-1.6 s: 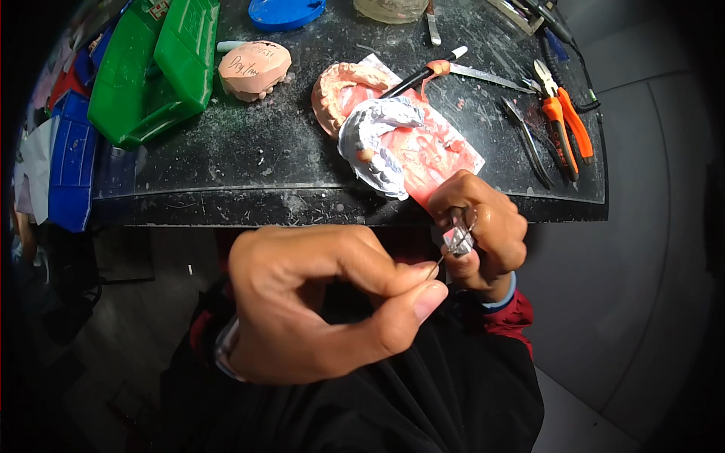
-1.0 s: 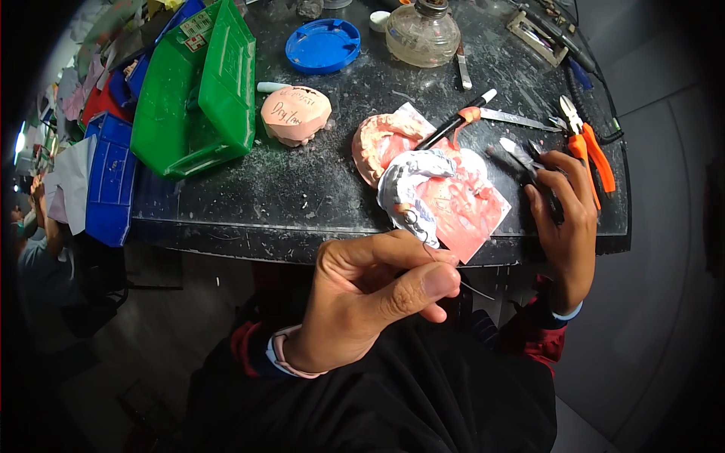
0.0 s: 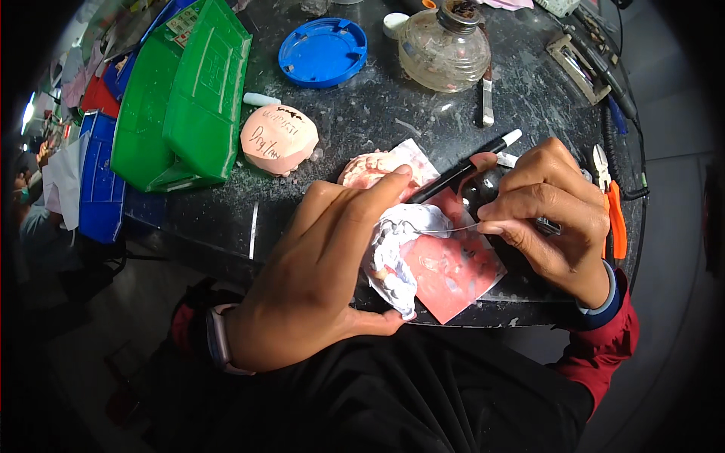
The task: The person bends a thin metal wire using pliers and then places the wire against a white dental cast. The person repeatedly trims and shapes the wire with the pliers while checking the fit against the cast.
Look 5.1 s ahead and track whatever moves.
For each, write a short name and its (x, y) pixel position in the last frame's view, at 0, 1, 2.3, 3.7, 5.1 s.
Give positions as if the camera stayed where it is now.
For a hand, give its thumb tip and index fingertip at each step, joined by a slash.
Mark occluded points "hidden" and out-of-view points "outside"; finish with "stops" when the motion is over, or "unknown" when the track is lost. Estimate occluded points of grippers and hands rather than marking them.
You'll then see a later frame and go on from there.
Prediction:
thin metal wire: (446, 231) (480, 248) (448, 244) hidden (475, 215)
white dental cast: (400, 249) (443, 231) (437, 237) (432, 249) (425, 247)
left hand: (391, 315)/(409, 181) (425, 287)/(440, 233) (421, 286)/(431, 243) (414, 315)/(433, 228) (411, 316)/(421, 228)
right hand: (483, 234)/(493, 210) (510, 230)/(523, 209) (454, 254)/(464, 238) (458, 248)/(469, 228) (490, 227)/(522, 189)

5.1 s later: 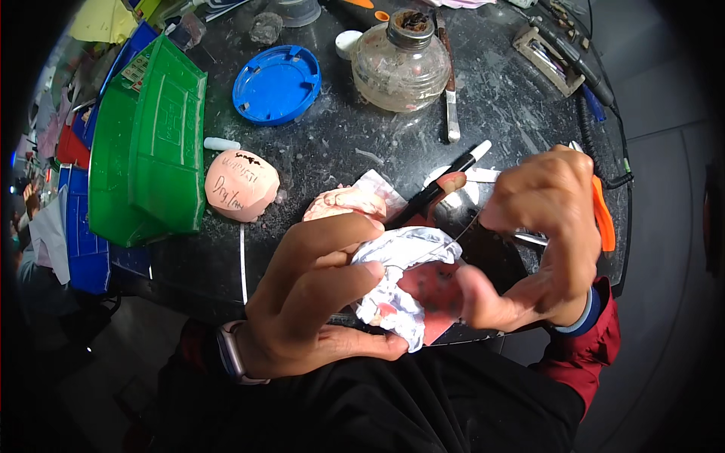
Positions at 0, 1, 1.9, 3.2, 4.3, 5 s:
thin metal wire: (444, 247) (454, 266) (381, 394) (382, 440) hidden (391, 403)
white dental cast: (399, 276) (400, 247) stops
orange-handled wire cutters: (599, 206) (599, 206) (599, 206) (609, 200) (435, 403) (595, 245)
left hand: (393, 343)/(385, 273) (405, 292)/(408, 286) (373, 393)/(360, 408) (338, 433)/(328, 440) (403, 439)/(397, 450) (378, 405)/(363, 405)
right hand: (461, 257)/(491, 218) (496, 238)/(509, 231) (593, 237)/(605, 236) (606, 222)/(619, 210) (399, 387)/(418, 366) (588, 252)/(602, 250)

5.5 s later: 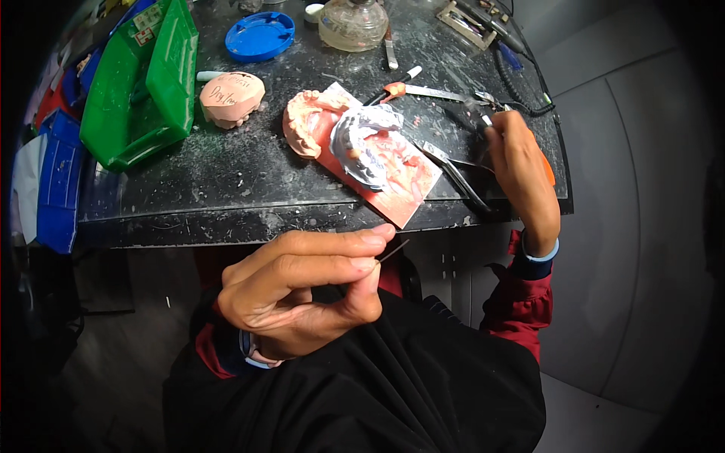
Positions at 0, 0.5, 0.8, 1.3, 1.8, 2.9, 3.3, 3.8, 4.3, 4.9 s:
thin metal wire: (390, 254) (389, 382) (363, 395) (384, 308) (392, 313) (377, 326) (375, 323) (372, 320) (369, 315) (375, 335)
orange-handled wire cutters: (545, 169) (545, 169) (545, 169) (545, 169) (545, 169) (545, 169) (545, 169) (545, 169) (545, 169) (562, 169)
dark metal pliers: (485, 125) (418, 370) (394, 386) (402, 292) (403, 294) (417, 304) (415, 310) (403, 329) (450, 166) (445, 177)
left hand: (378, 260)/(367, 252) (353, 385)/(366, 360) (322, 404)/(338, 382) (374, 307)/(356, 310) (388, 318)/(364, 320) (388, 330)/(367, 318) (394, 336)/(382, 316) (387, 328)/(371, 329) (349, 349)/(343, 299) (362, 331)/(338, 328)
right hand: (493, 134)/(502, 130) (421, 366)/(409, 348) (391, 381)/(380, 359) (362, 310)/(371, 273) (366, 315)/(376, 277) (379, 324)/(380, 289) (377, 324)/(378, 285) (386, 339)/(371, 312) (450, 186)/(461, 179) (555, 183)/(557, 168)

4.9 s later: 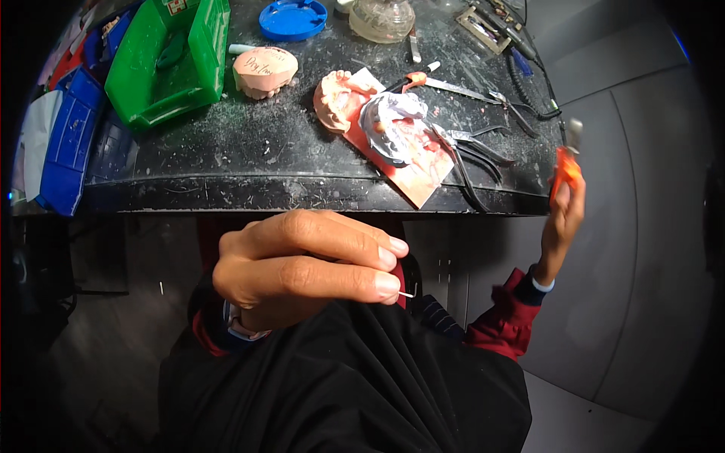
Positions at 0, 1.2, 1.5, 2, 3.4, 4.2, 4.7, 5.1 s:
thin metal wire: (406, 294) hidden hidden (306, 280) (352, 321) (356, 309) (359, 303) (347, 297)
orange-handled wire cutters: (568, 168) (424, 307) (375, 303) (492, 275) (385, 301) (391, 300) (566, 198) (529, 136)
left hand: (390, 293)/(373, 283) (387, 330)/(409, 321) (340, 293)/(356, 294) (273, 272)/(285, 275) (328, 328)/(335, 315) (336, 282)/(364, 287) (337, 278)/(336, 292) (334, 272)/(330, 283)
right hand: (560, 182)/(562, 169) (390, 316)/(386, 281) (365, 313)/(361, 300) (444, 285)/(465, 242) (379, 308)/(384, 291) (365, 305)/(361, 287) (546, 188)/(555, 181) (528, 147)/(546, 143)

